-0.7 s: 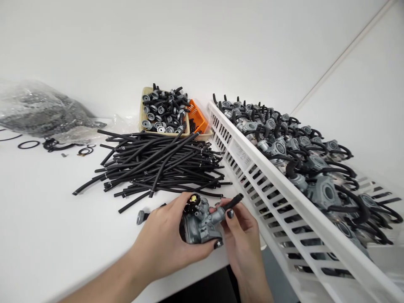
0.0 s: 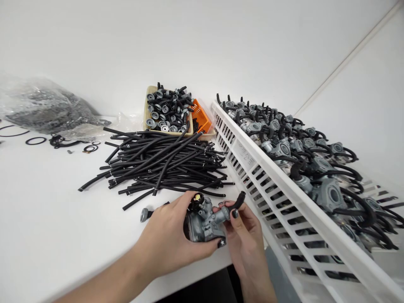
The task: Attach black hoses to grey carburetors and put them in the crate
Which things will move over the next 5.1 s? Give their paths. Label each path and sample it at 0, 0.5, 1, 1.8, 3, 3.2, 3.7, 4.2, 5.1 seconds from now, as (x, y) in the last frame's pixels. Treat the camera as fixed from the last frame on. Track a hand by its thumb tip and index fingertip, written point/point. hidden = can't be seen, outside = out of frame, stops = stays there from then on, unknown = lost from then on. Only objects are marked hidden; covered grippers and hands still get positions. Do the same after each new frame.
right hand: (232, 210)/(228, 206) (231, 207)/(230, 208) (236, 209)/(226, 201) (228, 212)/(223, 202) (227, 209)/(220, 203) (229, 209)/(226, 206) (230, 211)/(225, 206) stops

